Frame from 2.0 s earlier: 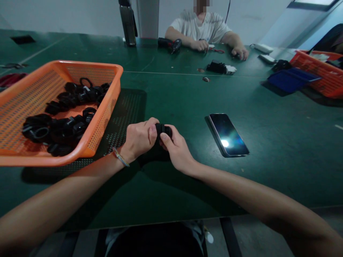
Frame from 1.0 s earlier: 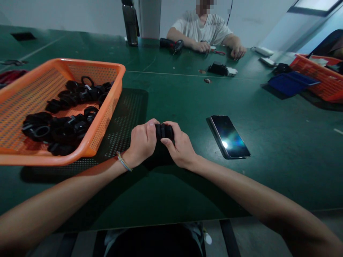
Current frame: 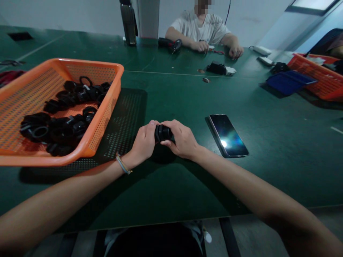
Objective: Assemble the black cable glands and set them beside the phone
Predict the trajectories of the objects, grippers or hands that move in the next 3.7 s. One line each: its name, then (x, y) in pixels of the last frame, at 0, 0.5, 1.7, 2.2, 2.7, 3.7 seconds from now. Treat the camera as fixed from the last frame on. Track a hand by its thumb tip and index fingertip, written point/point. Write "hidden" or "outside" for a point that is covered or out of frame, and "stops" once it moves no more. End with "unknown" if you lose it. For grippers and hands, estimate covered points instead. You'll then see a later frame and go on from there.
black cable gland: (163, 133) (162, 133) (165, 133) (167, 130) (166, 126) (192, 96)
left hand: (154, 119)/(160, 132) (151, 122)/(161, 131) (156, 117)/(163, 136) (162, 123)/(162, 130) (160, 117)/(160, 121) (162, 116)/(163, 109)
right hand: (160, 144)/(159, 127) (160, 140)/(160, 126) (169, 127)/(165, 130) (174, 122)/(170, 129) (170, 116)/(165, 122) (188, 100)/(193, 90)

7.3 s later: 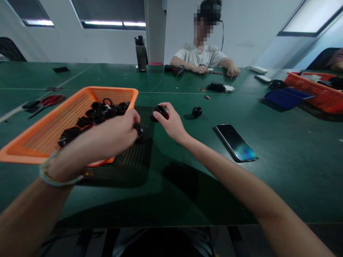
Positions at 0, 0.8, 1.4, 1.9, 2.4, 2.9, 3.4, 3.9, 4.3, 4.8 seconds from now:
black cable gland cap nut: (159, 113) (181, 141) (180, 139) (177, 140) (177, 141) (176, 142) (176, 144) stops
right hand: (153, 113)/(156, 109) (176, 144)/(175, 131) (178, 142)/(178, 137) (179, 144)/(178, 137) (178, 146)/(176, 138) (178, 149)/(175, 138) (177, 150)/(174, 137) (176, 152)/(173, 142) stops

